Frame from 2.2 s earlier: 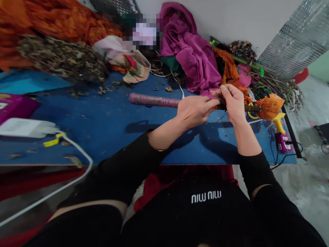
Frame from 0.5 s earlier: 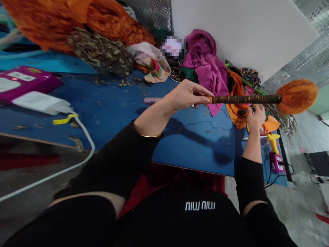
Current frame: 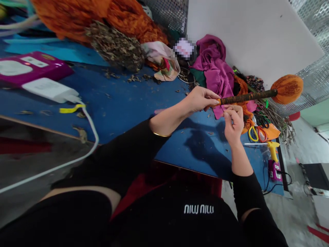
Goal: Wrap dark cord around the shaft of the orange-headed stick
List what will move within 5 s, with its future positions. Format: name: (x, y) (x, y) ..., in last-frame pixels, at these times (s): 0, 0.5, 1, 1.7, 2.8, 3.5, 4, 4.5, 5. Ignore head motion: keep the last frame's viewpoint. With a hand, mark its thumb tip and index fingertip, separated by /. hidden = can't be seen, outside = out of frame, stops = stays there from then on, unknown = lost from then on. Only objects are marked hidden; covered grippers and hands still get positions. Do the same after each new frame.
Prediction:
orange-headed wrapped stick: (224, 101) (224, 109) (222, 112) (219, 119) (217, 118) (205, 103) (221, 102) (224, 104) (225, 109)
thin dark cord: (225, 108) (223, 116) (228, 114) (226, 120) (231, 117) (262, 119) (223, 119) (228, 110) (227, 115)
left hand: (218, 104)/(222, 102) (219, 112)/(221, 113) (219, 114)/(221, 113) (216, 119)/(220, 118) (216, 119)/(222, 115) (205, 105)/(208, 102) (217, 105)/(219, 104) (217, 107)/(220, 106) (218, 112)/(222, 109)
right hand: (224, 112)/(221, 118) (235, 106)/(230, 118) (240, 107)/(233, 116) (237, 107)/(231, 111) (236, 105)/(233, 113) (282, 116)/(276, 118) (240, 108)/(237, 104) (239, 113)/(228, 116) (238, 110)/(227, 112)

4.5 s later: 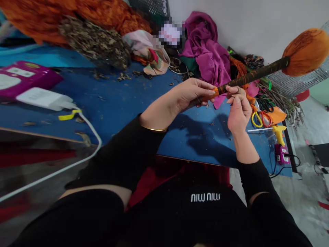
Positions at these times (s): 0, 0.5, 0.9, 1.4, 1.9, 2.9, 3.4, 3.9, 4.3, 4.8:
orange-headed wrapped stick: (221, 90) (224, 95) (225, 97) (221, 103) (220, 107) (217, 109) (204, 90) (211, 97) (224, 93) (224, 94)
thin dark cord: (225, 96) (226, 102) (228, 102) (228, 100) (230, 102) (228, 110) (257, 102) (239, 104) (223, 106) (222, 102)
left hand: (215, 94)/(218, 93) (216, 100)/(220, 96) (220, 101)/(222, 100) (217, 107)/(220, 105) (215, 110)/(221, 106) (215, 111)/(220, 107) (202, 92)/(207, 89) (205, 99)/(210, 96) (215, 96)/(223, 90) (216, 95)/(222, 89)
right hand: (237, 97)/(227, 103) (237, 94)/(226, 98) (235, 97)/(225, 105) (241, 94)/(230, 97) (236, 92)/(226, 95) (228, 90)/(225, 100) (271, 103)/(271, 107) unknown

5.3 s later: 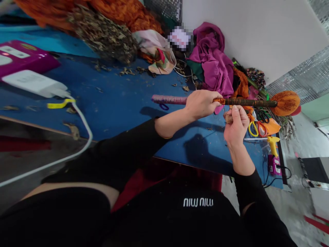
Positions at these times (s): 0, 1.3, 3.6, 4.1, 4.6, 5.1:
orange-headed wrapped stick: (225, 102) (219, 111) (223, 104) (224, 98) stops
thin dark cord: (225, 110) (231, 119) (224, 121) (221, 106) (225, 107) (226, 107)
left hand: (218, 103)/(222, 99) (216, 113)/(221, 109) (214, 104)/(221, 101) (216, 99)/(224, 94) (218, 101)/(224, 98) (218, 102)/(222, 98)
right hand: (235, 104)/(230, 115) (249, 102)/(239, 109) (246, 105)/(247, 103) (221, 109)/(218, 111) (234, 107)/(227, 116) (242, 108)/(232, 114)

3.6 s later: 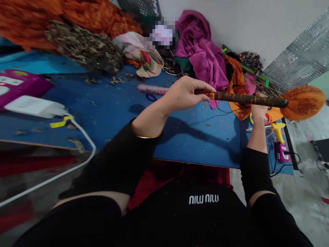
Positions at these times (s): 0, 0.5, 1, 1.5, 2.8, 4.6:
orange-headed wrapped stick: (217, 96) (218, 89) (219, 92) (218, 92) (216, 107) (216, 92)
thin dark cord: (224, 114) (215, 98) (218, 99) (218, 99) (227, 116) hidden
left hand: (207, 97)/(215, 93) (209, 92)/(217, 85) (212, 94)/(218, 89) (212, 95)/(217, 90) (213, 108)/(218, 106) (204, 94)/(211, 89)
right hand: (245, 94)/(245, 91) (215, 101)/(214, 105) (227, 97)/(222, 108) (235, 96)/(227, 105) (234, 89)/(226, 95) unknown

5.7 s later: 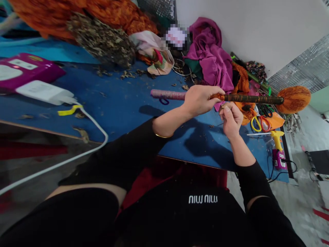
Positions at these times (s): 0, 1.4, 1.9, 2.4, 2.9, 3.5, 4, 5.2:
orange-headed wrapped stick: (226, 97) (223, 106) (221, 109) (219, 109) (218, 109) (202, 87) (215, 93) (223, 97)
thin dark cord: (223, 105) (231, 113) (231, 118) (230, 119) (231, 118) (259, 106) (249, 108) (225, 105)
left hand: (216, 99)/(223, 95) (218, 108)/(222, 104) (217, 111)/(220, 109) (218, 111)/(225, 104) (218, 110)/(223, 110) (201, 88)/(206, 84) (206, 94)/(212, 91) (217, 105)/(221, 100)
right hand: (225, 107)/(220, 115) (244, 99)/(233, 101) (239, 97)/(230, 101) (234, 97)/(228, 101) (238, 96)/(232, 102) (278, 102)/(278, 106) (259, 106)/(261, 109) (232, 100)/(228, 109)

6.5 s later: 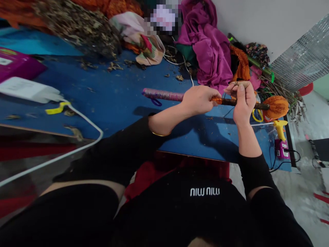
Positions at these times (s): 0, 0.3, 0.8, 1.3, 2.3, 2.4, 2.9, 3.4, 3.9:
orange-headed wrapped stick: (217, 100) (217, 101) (217, 102) (203, 82) (204, 84) (208, 74) (240, 46) (239, 53) (238, 65)
thin dark cord: (226, 106) (226, 104) (228, 109) (250, 96) (256, 107) (257, 108) (241, 74) (240, 60) (242, 66)
left hand: (213, 103)/(220, 98) (212, 103)/(218, 99) (216, 103)/(221, 101) (201, 85)/(208, 80) (200, 87)/(202, 82) (201, 79)/(203, 74) (224, 54)/(230, 46) (223, 60)/(231, 53) (227, 68)/(231, 63)
right hand: (241, 85)/(232, 90) (235, 85)/(226, 89) (234, 85)/(227, 91) (271, 89)/(268, 97) unknown

